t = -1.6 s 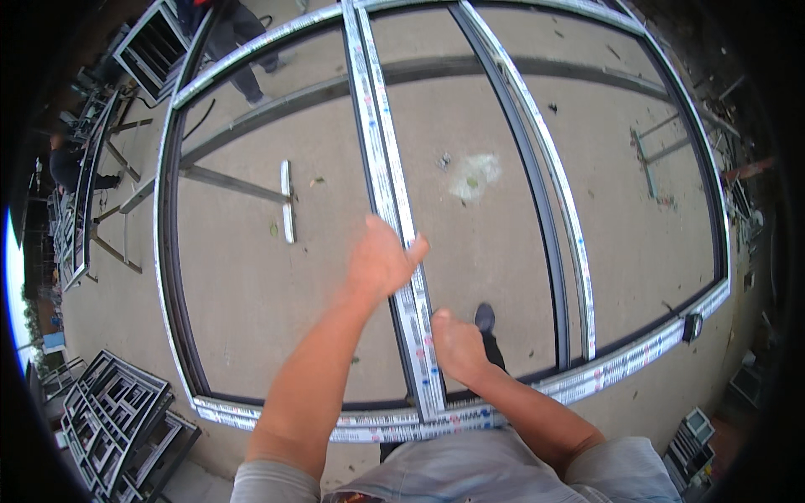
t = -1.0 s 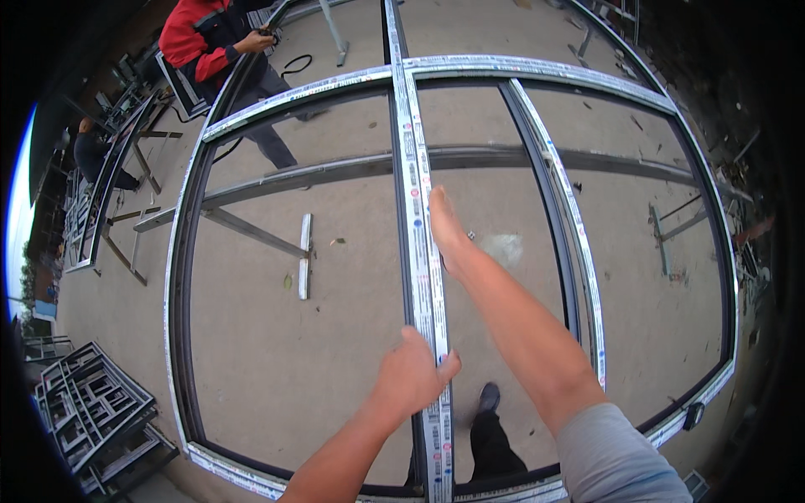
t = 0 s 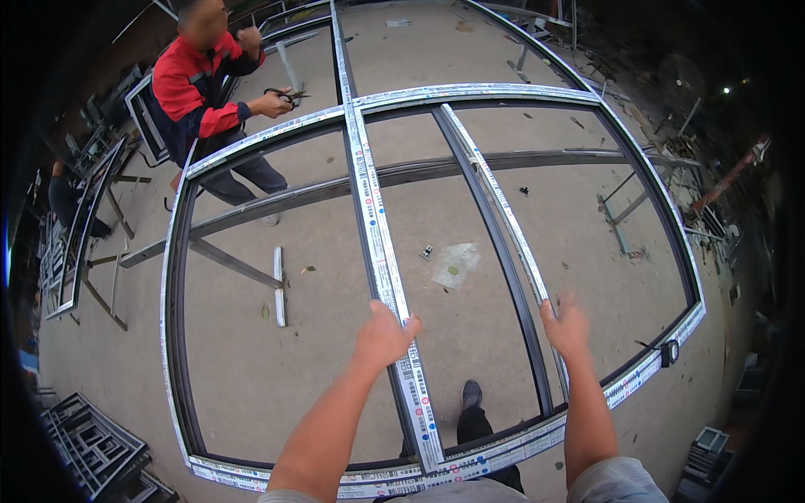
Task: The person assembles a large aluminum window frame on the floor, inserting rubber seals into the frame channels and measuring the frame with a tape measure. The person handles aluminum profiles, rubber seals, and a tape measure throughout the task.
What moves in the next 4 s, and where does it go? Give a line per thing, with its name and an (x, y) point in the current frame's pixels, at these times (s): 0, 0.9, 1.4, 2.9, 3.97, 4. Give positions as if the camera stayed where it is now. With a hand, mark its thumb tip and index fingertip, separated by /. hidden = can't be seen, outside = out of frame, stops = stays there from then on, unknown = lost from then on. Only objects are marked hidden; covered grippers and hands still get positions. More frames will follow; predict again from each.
dark aluminum strip with printed white film: (499, 245) (499, 245) (499, 245) (499, 245) (483, 266) (483, 267)
dark aluminum strip with printed white film: (521, 239) (521, 245) (519, 240) (552, 264) (523, 255) (523, 255)
left hand: (415, 317)/(380, 315) (413, 311)/(380, 316) (425, 361)/(395, 370) (387, 471)/(384, 466) (438, 415)/(435, 412) (443, 412)/(440, 410)
right hand: (545, 304)/(559, 295) (542, 314)/(550, 315) (541, 312)/(547, 310) (564, 319)/(572, 303) (507, 351)/(523, 325) (506, 352)/(521, 325)

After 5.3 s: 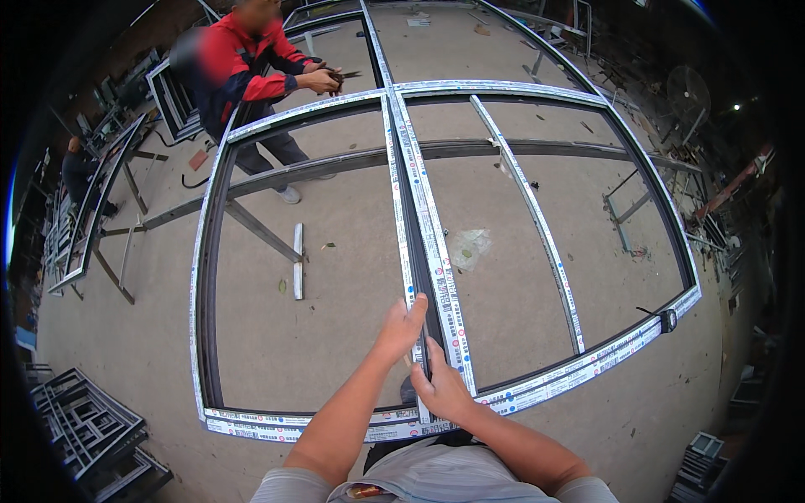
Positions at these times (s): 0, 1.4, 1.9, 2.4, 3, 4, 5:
dark aluminum strip with printed white film: (404, 251) (401, 246) (413, 298) (423, 306) (426, 310) (430, 309) (417, 237)
left hand: (423, 294)/(420, 314) (417, 291)/(417, 312) (424, 285)/(423, 308) (429, 279)/(428, 302) (430, 278)/(430, 299) (421, 280)/(428, 303) (348, 259)/(360, 275)
right hand: (415, 370)/(433, 341) (411, 365)/(427, 334) (473, 348)/(473, 335) (471, 367)/(473, 359) (466, 374)/(473, 363) (448, 389)/(474, 367) (435, 397)/(470, 376)

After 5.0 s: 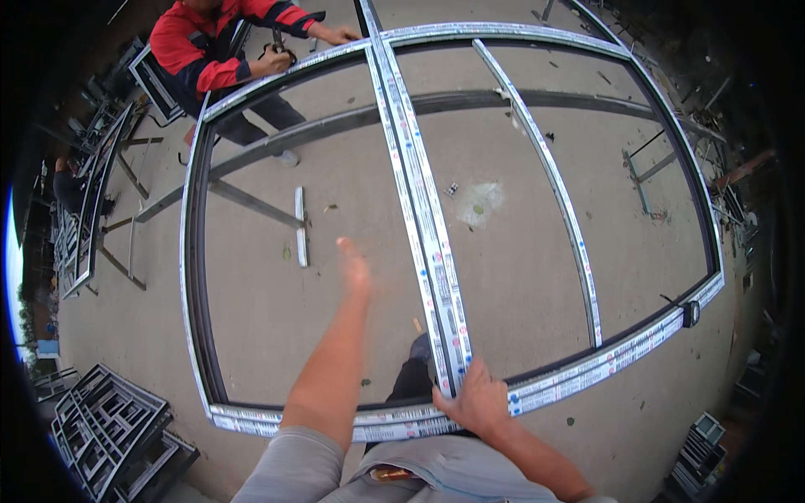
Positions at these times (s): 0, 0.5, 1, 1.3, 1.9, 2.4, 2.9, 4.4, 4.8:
dark aluminum strip with printed white film: (411, 214) (405, 182) (402, 183) (416, 205) (418, 257) stops
gray aluminum strip with peeling film: hidden hidden (396, 205) (396, 205) (396, 205) (396, 205) (396, 205) (434, 205) (424, 227)
dark aluminum strip with printed white film: (557, 182) (557, 182) (557, 182) (557, 182) (557, 182) (557, 182) (557, 182) (557, 182) (426, 230)
left hand: (340, 237)/(357, 250) (388, 124)/(390, 143) (432, 163)/(396, 160) (447, 220)/(413, 203) (437, 394)/(407, 376) (397, 451)/(375, 443) (406, 433)/(409, 428) (443, 319)/(445, 321) (441, 320)/(442, 320)
right hand: (436, 391)/(474, 368) (443, 406)/(485, 377) (439, 404)/(482, 370) (440, 396)/(480, 358) (475, 399)/(483, 367) (481, 414)/(471, 405) (426, 412)/(425, 407) (468, 206)/(466, 197) (465, 237)/(466, 227)

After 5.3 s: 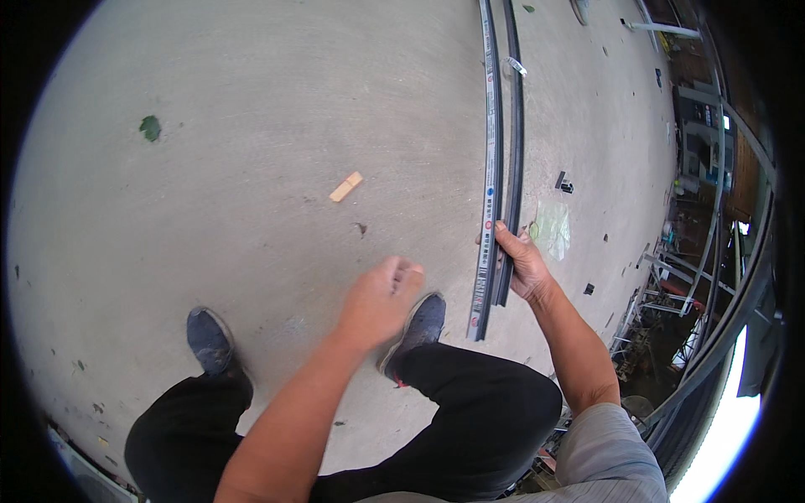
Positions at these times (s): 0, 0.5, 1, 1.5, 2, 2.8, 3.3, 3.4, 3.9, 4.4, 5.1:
gray aluminum strip with peeling film: (517, 126) (351, 106) hidden hidden hidden hidden hidden hidden hidden hidden hidden
dark aluminum strip with printed white film: (492, 163) (310, 212) hidden hidden hidden hidden hidden hidden hidden hidden hidden
left hand: (418, 271)/(407, 271) (336, 389)/(331, 389) unknown
right hand: (495, 224)/(487, 230) (353, 324)/(364, 342) outside unknown

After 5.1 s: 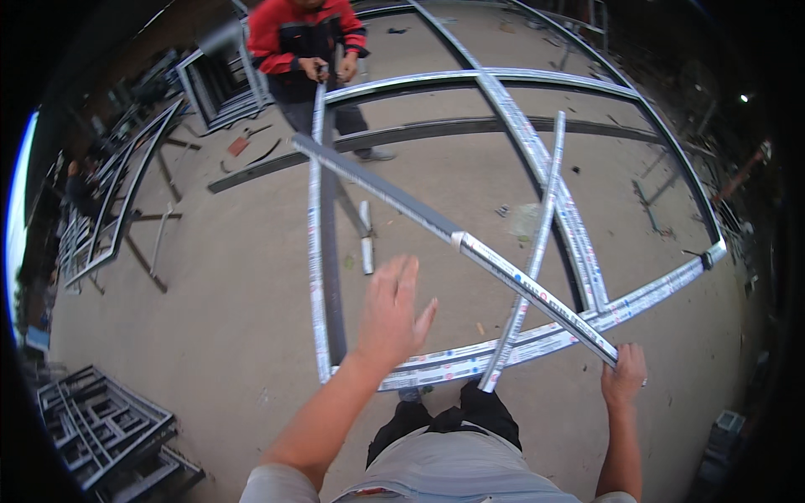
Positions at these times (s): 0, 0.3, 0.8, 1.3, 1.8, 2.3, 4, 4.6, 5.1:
gray aluminum strip with peeling film: (468, 245) (402, 276) (392, 239) (357, 220) (368, 271) (371, 283) (334, 275) (333, 275) (328, 253)
left hand: (433, 306)/(415, 260) (340, 290)/(329, 254) (313, 329)/(293, 336) (358, 271)/(351, 281) (374, 239)/(370, 253) (331, 250)/(322, 238) (342, 264)/(326, 266) stops
right hand: (612, 358)/(618, 355) (614, 292)/(618, 293) (550, 198)/(552, 156) (336, 325)/(351, 309) (372, 283)/(368, 288) (368, 297)/(374, 310) (330, 309)/(344, 320) (336, 308)/(345, 320) (336, 316)/(349, 324)

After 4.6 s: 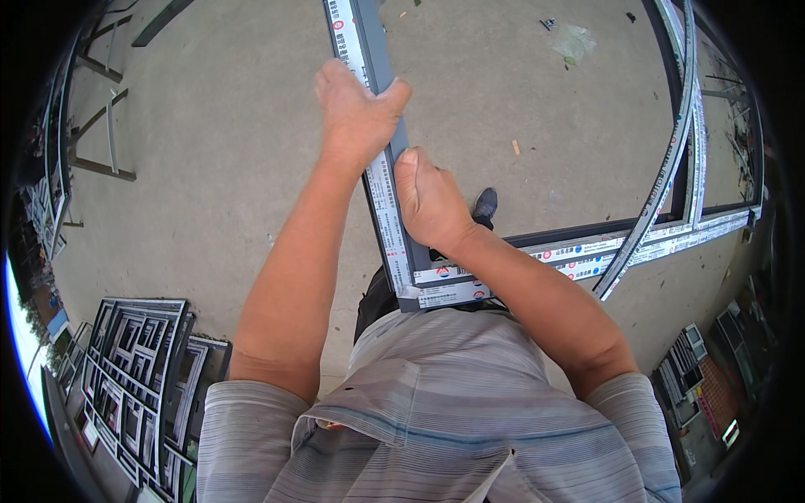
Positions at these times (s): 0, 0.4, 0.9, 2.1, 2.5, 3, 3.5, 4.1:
gray aluminum strip with peeling film: (387, 101) (377, 63) outside outside outside outside hidden hidden
dark aluminum strip with printed white film: (677, 145) (677, 145) (677, 145) (677, 145) (667, 132) (737, 157) (751, 187) (768, 215)
left hand: (400, 84)/(356, 77) (396, 88)/(362, 77) (405, 97)/(352, 63) (380, 96)/(339, 61) (367, 98)/(313, 78) (685, 271)/(678, 241) (734, 249)/(730, 241) (763, 245)/(757, 241)
right hand: (399, 158)/(407, 170) (399, 170)/(414, 177) (538, 14)/(526, 27) (646, 149)/(680, 152) (634, 198)/(646, 199) (660, 296)/(682, 281) (689, 301)/(696, 295) (732, 284)/(733, 286)

